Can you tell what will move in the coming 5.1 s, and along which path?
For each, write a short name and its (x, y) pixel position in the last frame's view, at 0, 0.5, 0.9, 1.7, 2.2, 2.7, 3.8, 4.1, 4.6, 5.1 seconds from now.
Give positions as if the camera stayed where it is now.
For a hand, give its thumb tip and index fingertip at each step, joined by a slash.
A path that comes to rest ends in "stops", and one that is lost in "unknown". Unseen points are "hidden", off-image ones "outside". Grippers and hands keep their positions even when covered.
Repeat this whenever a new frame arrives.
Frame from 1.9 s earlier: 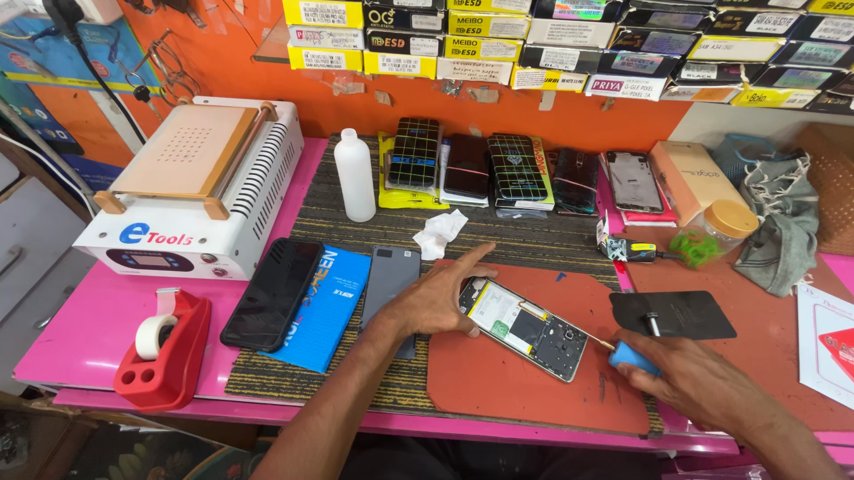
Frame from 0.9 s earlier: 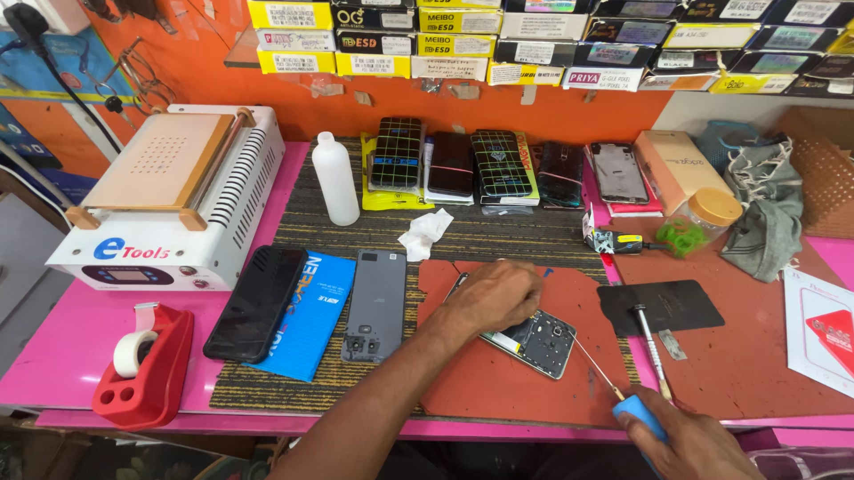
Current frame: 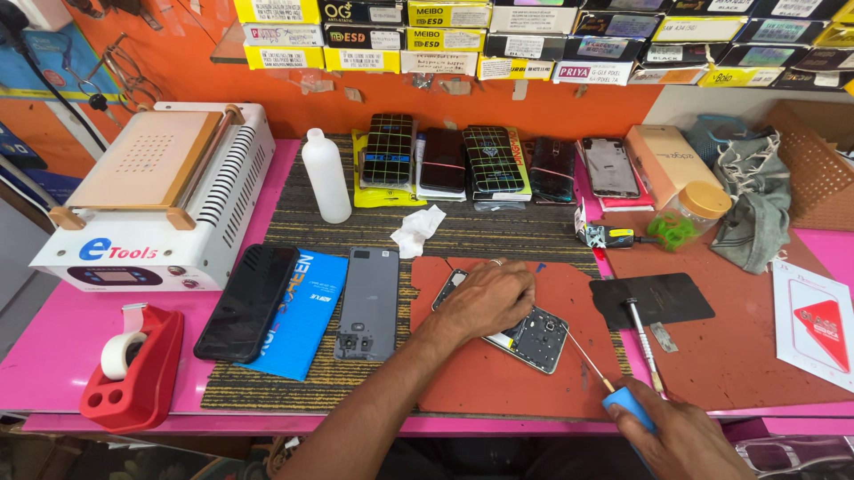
blue electric glue remover tool: (630, 413) (634, 417) (632, 419) (627, 433) (620, 431) (618, 431) (618, 425) (619, 425) (620, 423) (639, 425)
left hand: (528, 297)/(523, 303) (530, 302)/(530, 305) (558, 323)/(552, 318) (551, 312)/(550, 313) (552, 312)/(547, 315) (553, 313)/(550, 314) (553, 316)/(542, 318) (540, 310)/(551, 319) (536, 318)/(551, 321) (545, 320)/(547, 316)
right hand: (616, 411)/(622, 384) (618, 411)/(633, 385) (620, 410)/(625, 389) (617, 427)/(627, 392) (608, 424)/(616, 389) (607, 424)/(616, 387) (606, 420)/(612, 382) (604, 416)/(618, 382) (610, 417)/(612, 377) (635, 413)/(633, 387)

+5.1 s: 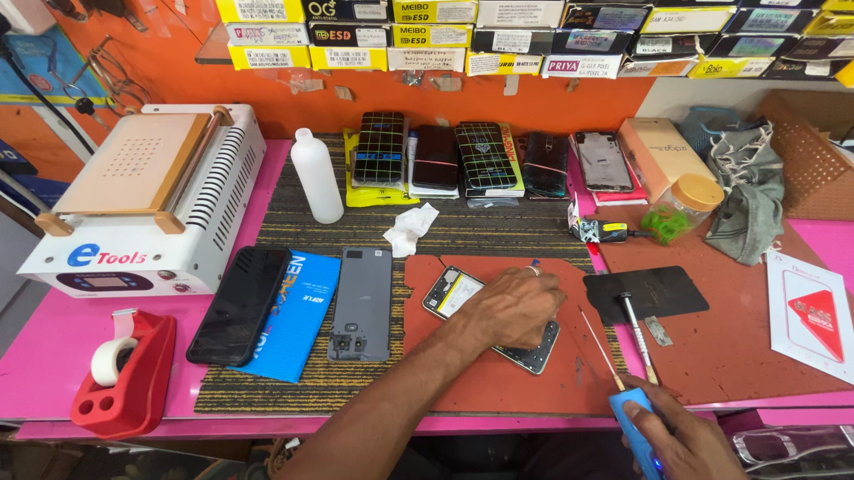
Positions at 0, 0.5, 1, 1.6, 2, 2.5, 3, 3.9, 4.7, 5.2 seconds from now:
blue electric glue remover tool: (635, 419) (631, 414) (622, 410) (597, 419) (604, 433) (600, 370) (598, 367) (597, 370) (601, 365) (596, 363)
left hand: (540, 315)/(542, 312) (531, 280)/(538, 277) (488, 375)/(519, 300) (535, 311)/(540, 308) (440, 199)/(442, 213) (497, 285)/(484, 261) (495, 289)/(482, 279) (490, 287)/(482, 279) stops
right hand: (631, 406)/(630, 381) (626, 399)/(627, 381) (619, 395)/(616, 374) (594, 412)/(579, 382) (603, 423)/(584, 393) (580, 362)/(600, 346) (575, 359)/(596, 350) (578, 362)/(598, 354) (578, 351)/(598, 352) (574, 352)/(590, 340)

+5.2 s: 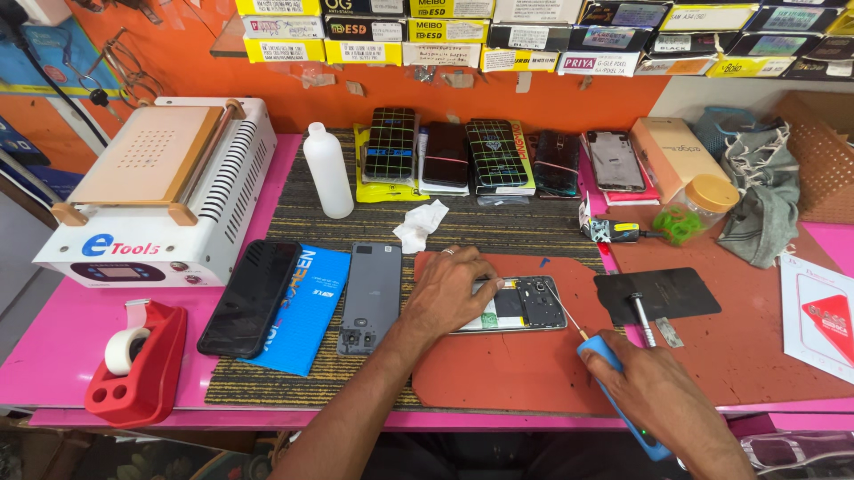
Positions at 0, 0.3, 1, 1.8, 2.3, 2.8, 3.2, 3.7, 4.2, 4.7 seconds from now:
blue electric glue remover tool: (606, 364) (609, 364) (625, 343) (632, 350) (626, 352) (613, 346) (601, 343) (604, 353) stops
left hand: (498, 283)/(491, 280) (492, 282)/(489, 279) (479, 284)/(487, 277) (546, 270)/(538, 271) (524, 239)/(510, 252) (493, 268)/(487, 270) stops
right hand: (584, 352)/(600, 340) (590, 354)/(606, 346) (603, 345)/(604, 304) (612, 332)/(627, 313) (606, 341)/(619, 314) (601, 351)/(610, 328) (581, 348)/(586, 311) (589, 354)/(592, 324) (590, 358)/(597, 331) (584, 359)/(593, 328)

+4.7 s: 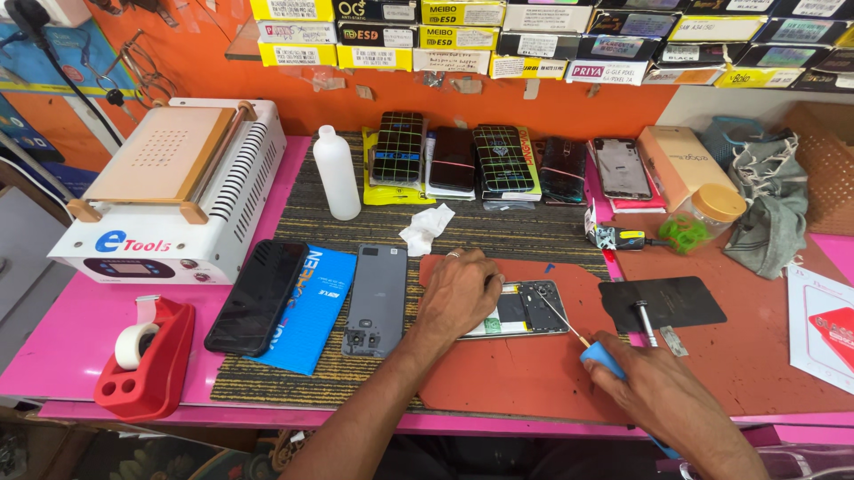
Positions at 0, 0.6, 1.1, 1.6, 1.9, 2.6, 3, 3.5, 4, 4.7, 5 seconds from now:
opened smartphone with exposed internals: (504, 309) (505, 310) (505, 311) (508, 310) (508, 310) (511, 311) (520, 301) (490, 258) stops
blue electric glue remover tool: (607, 365) (602, 362) (589, 360) (589, 392) (581, 416) (600, 430) (598, 415) (540, 310) (537, 310) (540, 318) (545, 317)
left hand: (496, 277)/(494, 278) (494, 276)/(493, 278) (493, 278)/(494, 280) (529, 293)/(531, 288) (510, 318)/(508, 317) (521, 319)/(504, 275) (540, 313)/(533, 295) (488, 224)/(517, 238) (466, 210)/(512, 233) stops
right hand: (589, 366)/(598, 335) (584, 358)/(594, 345) (571, 354)/(575, 328) (586, 379)/(575, 364) (576, 406)/(560, 378) (602, 414)/(601, 398) (604, 395)/(588, 389) (523, 297)/(542, 291) (522, 298)/(540, 297) (528, 301)/(541, 304) (533, 302)/(538, 306)

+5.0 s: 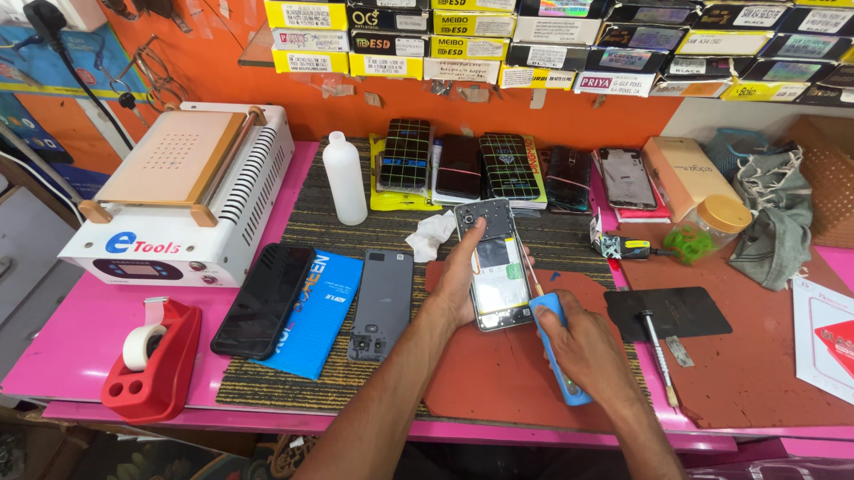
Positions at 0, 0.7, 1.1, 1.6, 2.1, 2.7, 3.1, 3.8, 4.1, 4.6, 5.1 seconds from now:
opened smartphone with exposed internals: (495, 264) (494, 262) (494, 264) (474, 257) (468, 256) (469, 257) (472, 258) (474, 258) (475, 258) (477, 259) (486, 265)
blue electric glue remover tool: (552, 325) (588, 341) (595, 348) (562, 369) (561, 382) (562, 383) (561, 379) (561, 406) (571, 409) (575, 410) (567, 409)
left hand: (477, 218)/(519, 242) (471, 218)/(516, 240) (472, 219)/(515, 240) (438, 216)/(489, 227) (437, 214)/(484, 227) (441, 216)/(487, 227) (444, 216)/(491, 229) (426, 220)/(488, 224) (428, 219)/(491, 226) (430, 220)/(492, 225) (443, 219)/(503, 232)
right hand: (541, 310)/(545, 314) (598, 352)/(577, 315) (596, 337)/(577, 315) (544, 347)/(553, 342) (539, 362)/(558, 351) (538, 363)/(556, 352) (537, 362)/(554, 353) (546, 404)/(557, 366) (556, 404)/(568, 367) (553, 407)/(567, 378) (547, 415)/(554, 372)

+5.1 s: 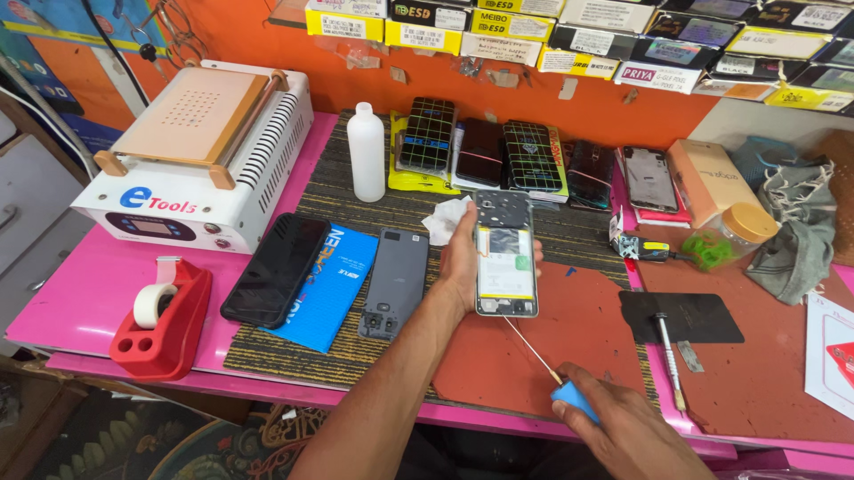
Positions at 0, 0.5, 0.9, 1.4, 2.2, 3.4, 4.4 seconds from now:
opened smartphone with exposed internals: (506, 255) (507, 259) (506, 259) (494, 245) stops
blue electric glue remover tool: (578, 404) (561, 394) (555, 394) (513, 415) (500, 405) (494, 384) (492, 375)
left hand: (466, 204)/(525, 222) (476, 202)/(535, 228) (473, 203)/(533, 228) (445, 204)/(510, 212) (438, 205)/(505, 209) stops
right hand: (559, 408)/(566, 367) (546, 404)/(544, 354) (540, 404)/(543, 357) (500, 398)/(515, 373) (486, 384)/(507, 358) (482, 367)/(502, 340) (476, 358)/(500, 332)

